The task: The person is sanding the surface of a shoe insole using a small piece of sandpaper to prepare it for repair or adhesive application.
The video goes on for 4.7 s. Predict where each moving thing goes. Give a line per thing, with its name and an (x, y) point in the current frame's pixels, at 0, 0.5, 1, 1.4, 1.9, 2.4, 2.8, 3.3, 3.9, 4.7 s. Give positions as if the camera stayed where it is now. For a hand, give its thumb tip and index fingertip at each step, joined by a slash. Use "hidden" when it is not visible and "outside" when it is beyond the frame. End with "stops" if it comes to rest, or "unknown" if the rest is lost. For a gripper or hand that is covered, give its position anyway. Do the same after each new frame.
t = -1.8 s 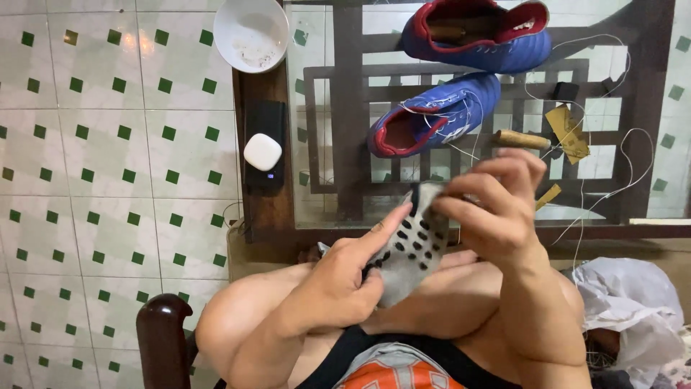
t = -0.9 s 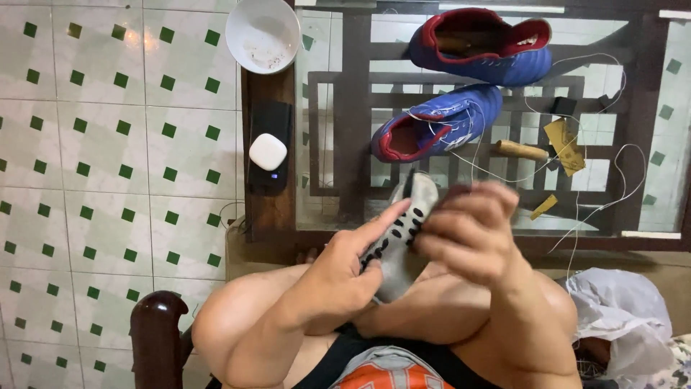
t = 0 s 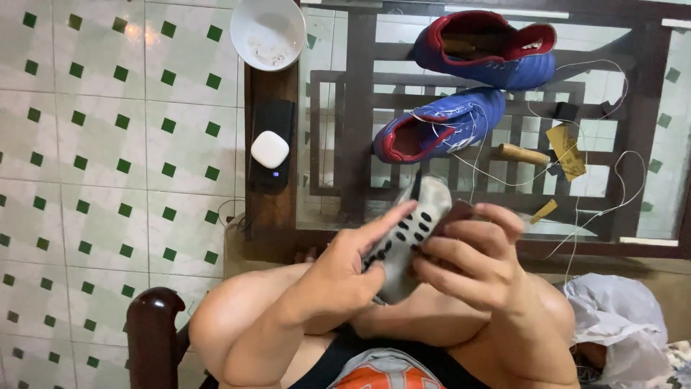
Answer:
gray insole with black spots: (409, 234) (411, 233) (401, 195) (407, 191) (398, 189) (402, 190) (394, 185) (401, 193) stops
small dark brown sandpaper piece: (448, 223) (446, 213) (442, 203) (431, 224) (447, 196) (441, 204) (447, 201) (451, 201) (440, 215) (441, 221)
left hand: (377, 265)/(416, 202) (376, 263)/(411, 198) (401, 245)/(393, 181) (404, 243)/(391, 178) (394, 236)/(375, 184) (397, 242)/(378, 189) (388, 234)/(361, 181) (393, 243)/(376, 187) (401, 249)/(387, 201) (393, 241)/(380, 191)
right hand: (422, 262)/(418, 263) (459, 210)/(453, 204) (454, 202)/(443, 208) (421, 232)/(429, 224) (475, 190)/(452, 193) (426, 208)/(433, 211) (461, 198)/(452, 199) (417, 211)/(430, 213) (413, 234)/(418, 223) (436, 221)/(436, 229)

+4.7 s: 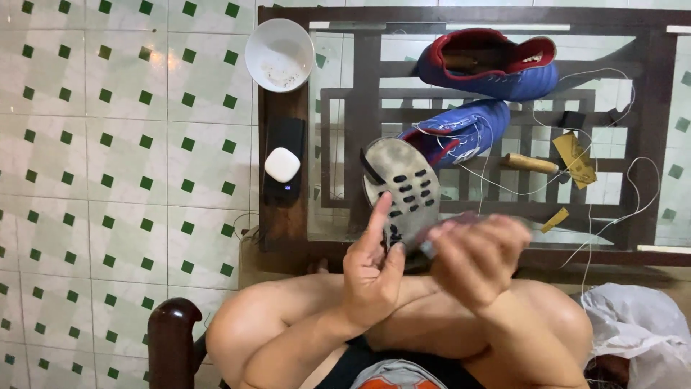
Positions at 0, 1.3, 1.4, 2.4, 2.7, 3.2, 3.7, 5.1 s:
gray insole with black spots: (405, 198) (416, 236) (416, 235) (418, 232) (415, 238) (418, 256) (423, 252) (428, 249)
small dark brown sandpaper piece: (443, 228) (434, 241) (436, 236) (448, 249) (461, 235) (424, 223) (442, 207) (447, 228)
left hand: (398, 247)/(384, 199) (400, 226)/(381, 180) (399, 226)/(374, 178) (409, 228)/(414, 239) (399, 217)/(415, 222) (412, 228)/(423, 213) (413, 232)/(423, 209) (416, 230)/(425, 200)
right hand: (438, 228)/(438, 236) (430, 244)/(428, 250) (433, 240)/(432, 244) (440, 234)/(440, 240) (466, 219)/(458, 221) (425, 220)/(414, 221) (453, 195)/(441, 204) (451, 231)/(434, 237)

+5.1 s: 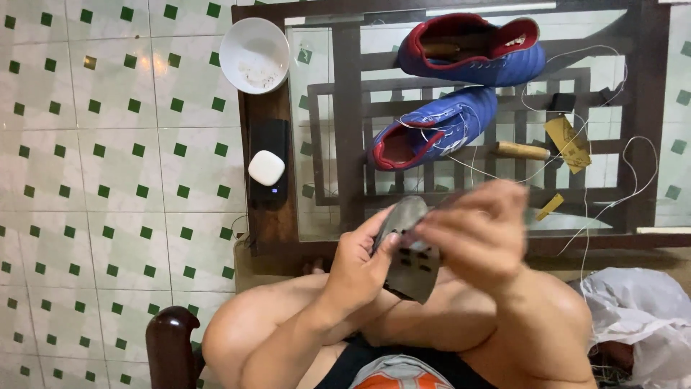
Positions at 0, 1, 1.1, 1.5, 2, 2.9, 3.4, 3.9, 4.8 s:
small dark brown sandpaper piece: (425, 230) (406, 234) (425, 200) (443, 203) (423, 211) (409, 231) (439, 193) (425, 206) (410, 232)
left hand: (398, 231)/(407, 199) (407, 241)/(417, 208) (403, 241)/(413, 212) (404, 238)/(412, 207) (400, 238)/(412, 205) (400, 232)/(409, 200) (390, 228)/(399, 199) (395, 235)/(402, 203) (396, 234)/(405, 201)
right hand: (429, 233)/(414, 239) (414, 241)/(405, 238) (443, 189)/(428, 198) (454, 193)/(443, 206) (426, 203)/(418, 214) (435, 220)/(414, 233) (462, 180)/(450, 192) (438, 192)/(423, 207) (425, 224)/(410, 233)

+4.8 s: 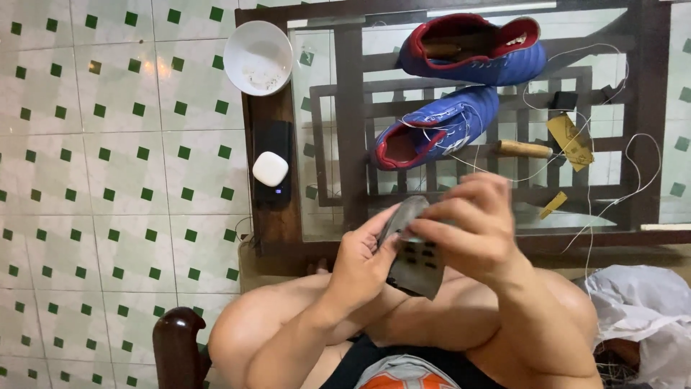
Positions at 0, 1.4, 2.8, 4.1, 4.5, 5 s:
gray insole with black spots: (415, 249) (418, 250) (413, 247) (407, 250) (407, 263) (407, 250)
small dark brown sandpaper piece: (411, 230) (423, 202) (447, 210) (462, 205) (402, 222) (418, 207)
left hand: (398, 232)/(407, 200) (406, 236)/(414, 206) (415, 240)/(419, 229) (399, 238)/(407, 217) (412, 234)/(422, 220) (405, 230)/(418, 215)
right hand: (427, 222)/(412, 231) (433, 187)/(424, 203) (442, 219)/(442, 225) (479, 205)/(468, 204) (410, 215)/(407, 221) (430, 199)/(416, 203)

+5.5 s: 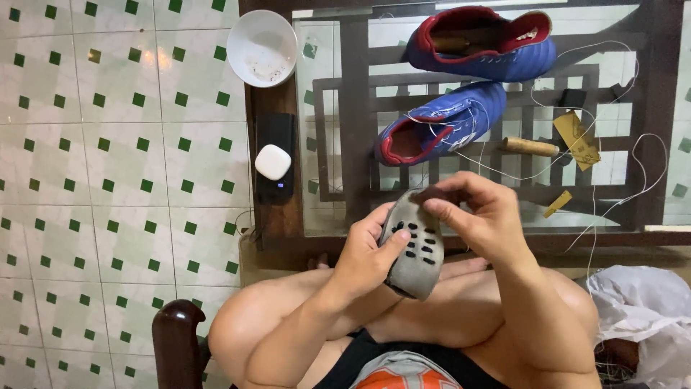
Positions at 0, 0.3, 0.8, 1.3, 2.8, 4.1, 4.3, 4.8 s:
small dark brown sandpaper piece: (435, 198) (424, 210) (431, 191) (443, 183) (466, 195) (465, 188) (459, 192) (427, 213)
left hand: (406, 228)/(416, 203) (407, 229)/(417, 202) (401, 229)/(409, 201) (397, 228)/(405, 198) (406, 236)/(417, 203) (405, 229)/(412, 196) (402, 226)/(410, 194) (400, 228)/(406, 191)
right hand: (427, 204)/(432, 190) (419, 210)/(411, 218) (447, 193)/(430, 197) (460, 182)/(446, 185) (459, 192)/(466, 199) (448, 198)/(457, 167) (441, 208)/(457, 166) (431, 212)/(422, 210)

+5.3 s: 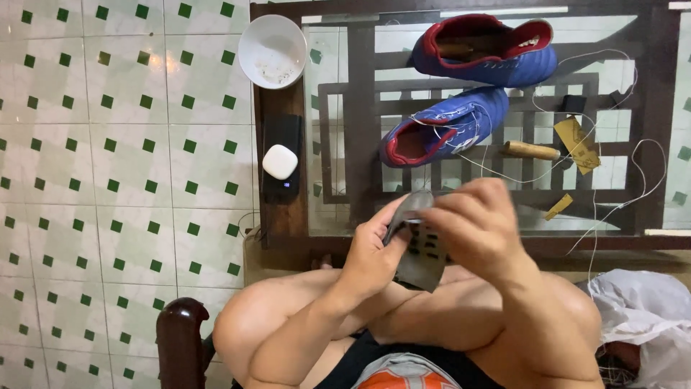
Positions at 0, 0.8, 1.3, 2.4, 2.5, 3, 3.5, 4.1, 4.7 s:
gray insole with black spots: (418, 242) (418, 246) (419, 245) (440, 302) (453, 353) outside outside (466, 354) (439, 257)
small dark brown sandpaper piece: (417, 219) (414, 210) (435, 200) (504, 246) (458, 353) outside outside (471, 357) (443, 213)
left hand: (408, 225)/(418, 193) (409, 232)/(421, 195) (406, 236)/(420, 199) (425, 288)/(438, 244) (441, 331)/(458, 288) outside outside (480, 332)/(490, 281) (441, 241)/(459, 205)
right hand: (431, 211)/(423, 218) (426, 205)/(417, 211) (449, 190)/(438, 200) (524, 241)/(504, 247) (491, 345)/(460, 352) outside outside (510, 348)/(481, 337) (462, 201)/(439, 217)

